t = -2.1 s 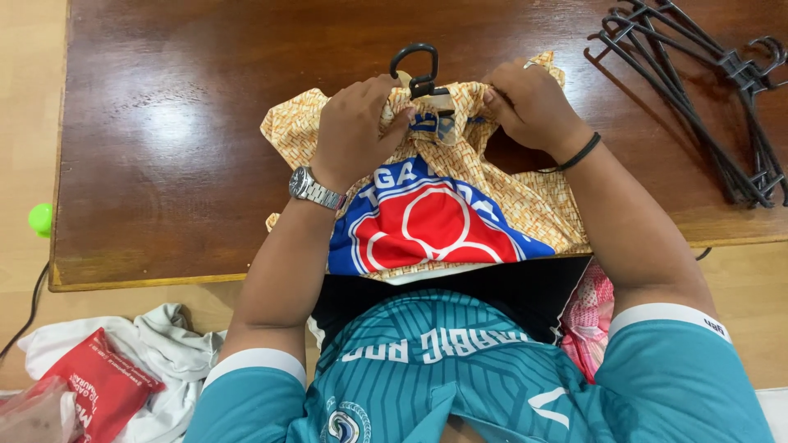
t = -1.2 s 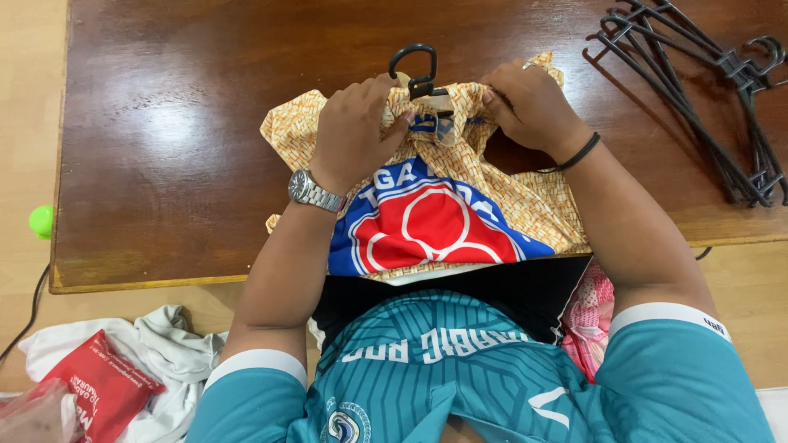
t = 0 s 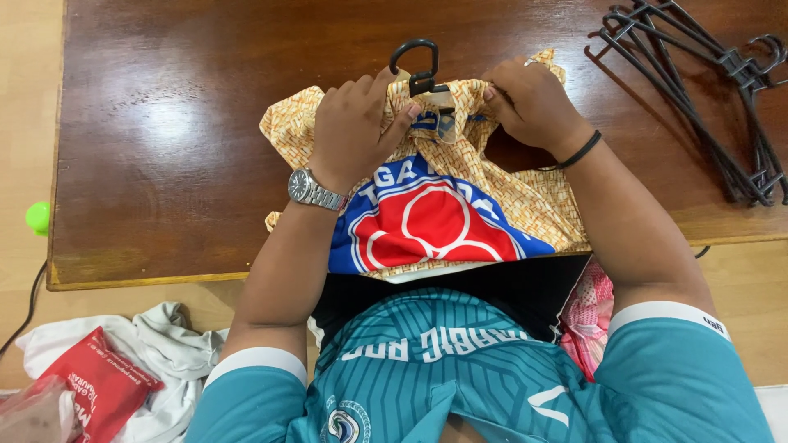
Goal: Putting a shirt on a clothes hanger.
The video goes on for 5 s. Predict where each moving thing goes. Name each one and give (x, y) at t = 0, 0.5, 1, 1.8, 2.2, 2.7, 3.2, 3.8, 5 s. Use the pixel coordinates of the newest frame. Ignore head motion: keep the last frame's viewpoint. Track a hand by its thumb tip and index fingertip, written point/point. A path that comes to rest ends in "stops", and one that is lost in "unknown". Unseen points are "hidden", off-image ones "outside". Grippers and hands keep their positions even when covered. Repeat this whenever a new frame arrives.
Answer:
left hand: (416, 108)/(389, 73) (415, 108)/(391, 76) (410, 101)/(398, 81) (391, 88)/(390, 82) (389, 83)/(388, 80) (381, 84)/(384, 81) (380, 92)/(385, 85) (382, 82)/(382, 81) (391, 95)/(389, 83)

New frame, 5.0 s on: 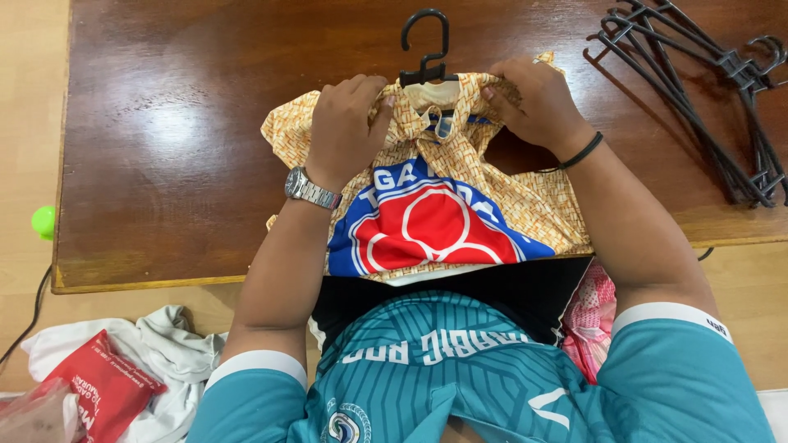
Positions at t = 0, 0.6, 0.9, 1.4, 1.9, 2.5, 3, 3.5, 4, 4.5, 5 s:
black plastic hanger: (426, 78) (425, 78) (426, 78) (426, 77) (427, 77) (427, 77) (440, 86) (447, 98) (450, 102) (448, 103) (443, 103)
left hand: (390, 97)/(388, 85) (389, 98)/(389, 86) (389, 97)/(389, 87) (389, 97)/(389, 85) (391, 98)/(389, 85) (390, 98)/(390, 86) (401, 101)/(397, 93) (405, 105)/(405, 97) (414, 106)/(414, 97) (418, 106)/(413, 98) (422, 114)/(416, 98)
right hand: (486, 89)/(489, 82) (485, 92)/(488, 78) (483, 92)/(490, 78) (485, 93)/(489, 77) (484, 93)/(489, 78) (485, 90)/(489, 81) (486, 87)/(485, 82) (476, 99)/(482, 101) (472, 100)/(481, 108) (468, 101)/(476, 110) (467, 104)/(475, 110)

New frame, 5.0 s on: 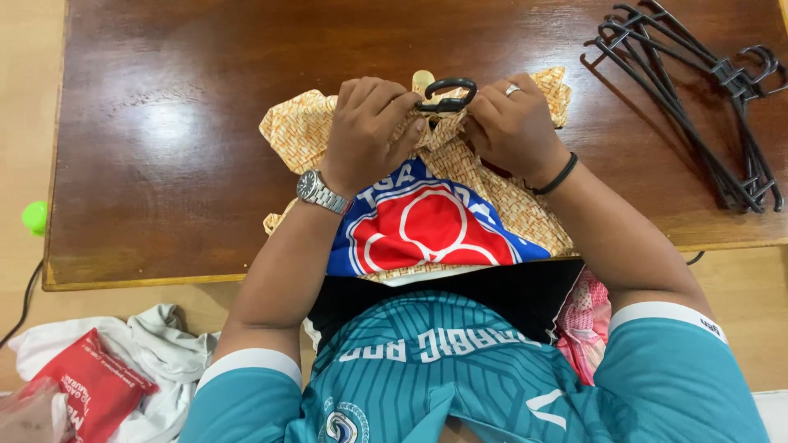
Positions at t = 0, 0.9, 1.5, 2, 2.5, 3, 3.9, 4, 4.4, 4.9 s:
black plastic hanger: (445, 106) (444, 110) (442, 111) (444, 112) (445, 110) (443, 115) (439, 98) (438, 97) (439, 98) (441, 85)
left hand: (423, 117)/(418, 100) (420, 113)/(416, 105) (419, 114)/(416, 104) (418, 113)/(416, 110) (426, 124)/(422, 114) (448, 125)/(443, 103) (414, 104)/(425, 88) (415, 102)/(426, 88) (415, 102)/(428, 89) (423, 109)/(434, 74)
right hand: (467, 108)/(475, 114) (464, 115)/(480, 113) (466, 123)/(483, 118) (461, 124)/(481, 114) (461, 124)/(478, 114) (462, 125)/(469, 110) (463, 115)/(454, 91) (464, 113)/(455, 94) (448, 126)/(442, 100) (436, 128)/(441, 78)

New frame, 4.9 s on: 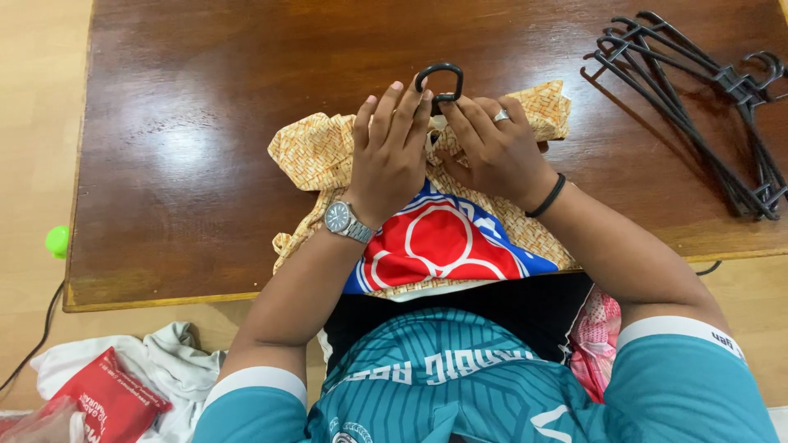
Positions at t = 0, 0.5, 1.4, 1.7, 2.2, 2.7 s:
yellow patterned shirt with red and blue logo: (433, 207) (431, 198) (426, 172) (433, 181) (428, 190) (430, 191)
black plastic hanger: (440, 106) (436, 108) (499, 42) (489, 63) (468, 88) (462, 87)
left hand: (423, 129)/(432, 95) (392, 110)/(402, 91) (271, 62)/(262, 82) (285, 76)/(274, 49) (336, 104)/(346, 92) (393, 95)/(384, 80)
right hand: (437, 146)/(439, 99) (454, 148)/(476, 95) (528, 73)/(549, 91) (514, 84)/(547, 102) (498, 99)/(524, 108) (496, 99)/(525, 110)

